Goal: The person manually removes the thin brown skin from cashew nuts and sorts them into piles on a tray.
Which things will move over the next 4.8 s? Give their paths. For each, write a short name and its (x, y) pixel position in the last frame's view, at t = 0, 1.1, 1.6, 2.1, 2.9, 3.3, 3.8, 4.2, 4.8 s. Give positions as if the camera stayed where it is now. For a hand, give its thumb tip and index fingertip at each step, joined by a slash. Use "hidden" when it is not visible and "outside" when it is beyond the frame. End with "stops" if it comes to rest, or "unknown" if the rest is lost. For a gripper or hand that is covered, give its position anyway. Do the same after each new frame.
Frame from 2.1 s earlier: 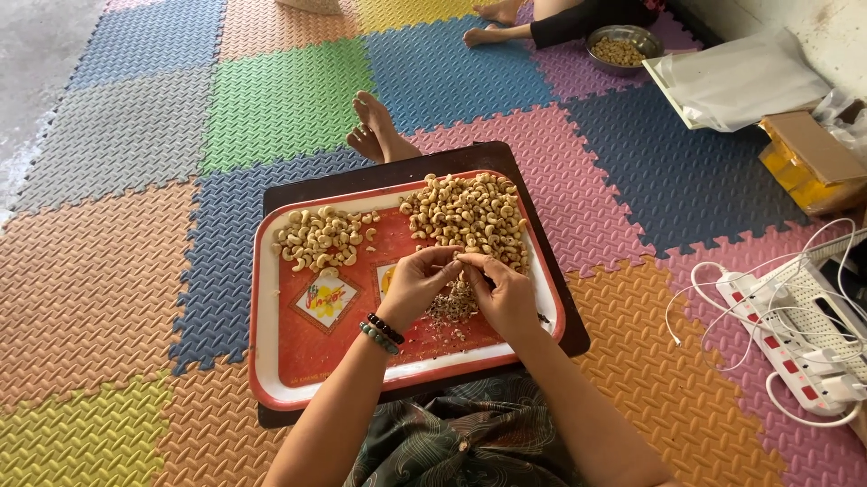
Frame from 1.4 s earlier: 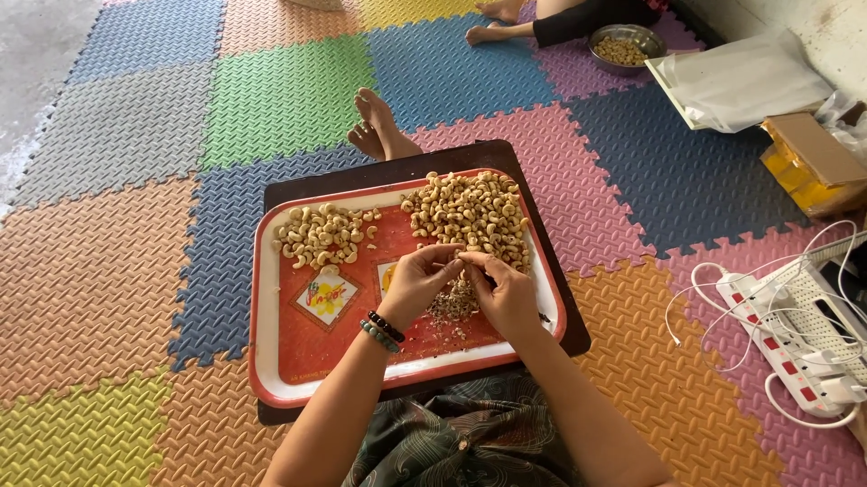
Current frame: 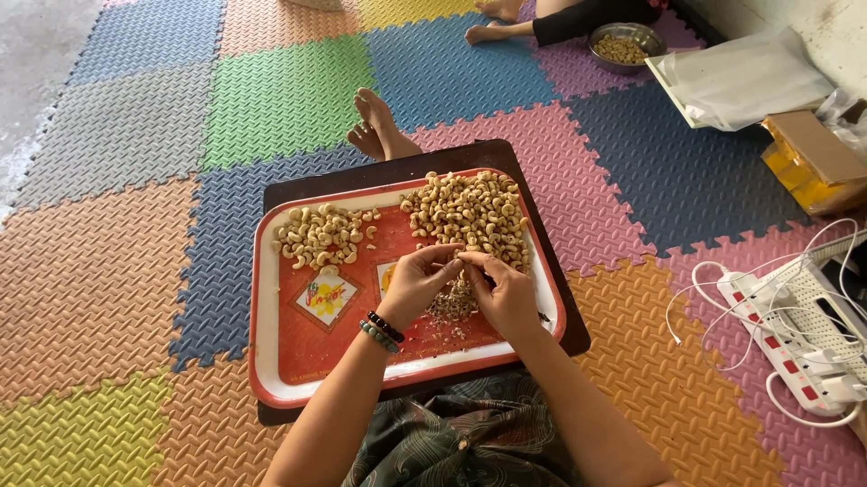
left hand: (459, 261)/(457, 247) (454, 261)/(455, 242) (453, 263)/(452, 245) (456, 265)/(455, 251) (456, 263)/(455, 248) (455, 262)/(453, 246) (457, 260)/(455, 254) (441, 246)/(451, 245) (368, 216)/(322, 200)
right hand: (466, 266)/(461, 258) (468, 263)/(461, 246) (466, 266)/(459, 250) (464, 264)/(458, 254) (467, 259)/(459, 249) (464, 264)/(458, 247) (466, 266)/(459, 250) (470, 259)/(467, 243) (484, 255)/(477, 238)

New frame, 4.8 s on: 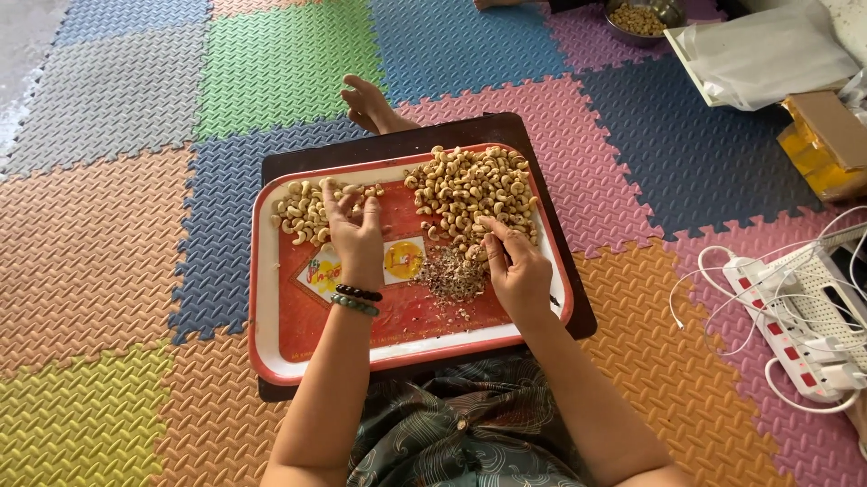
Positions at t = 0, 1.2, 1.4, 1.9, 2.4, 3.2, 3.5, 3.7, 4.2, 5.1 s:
left hand: (371, 197)/(324, 181) (456, 242)/(456, 220) (458, 246)/(458, 224) (459, 243)/(460, 221) (459, 245)/(461, 225) (460, 244)/(464, 228) (461, 244)/(465, 229) (456, 240)/(459, 222) (459, 244)/(463, 228) (460, 246)/(463, 231)
right hand: (490, 239)/(483, 222) (471, 247)/(469, 233) (472, 247)/(469, 234) (474, 247)/(468, 230) (473, 247)/(469, 233) (474, 246)/(469, 235) (474, 245)/(471, 238) (475, 243)/(472, 229) (473, 246)/(468, 233) (466, 243)/(462, 234)

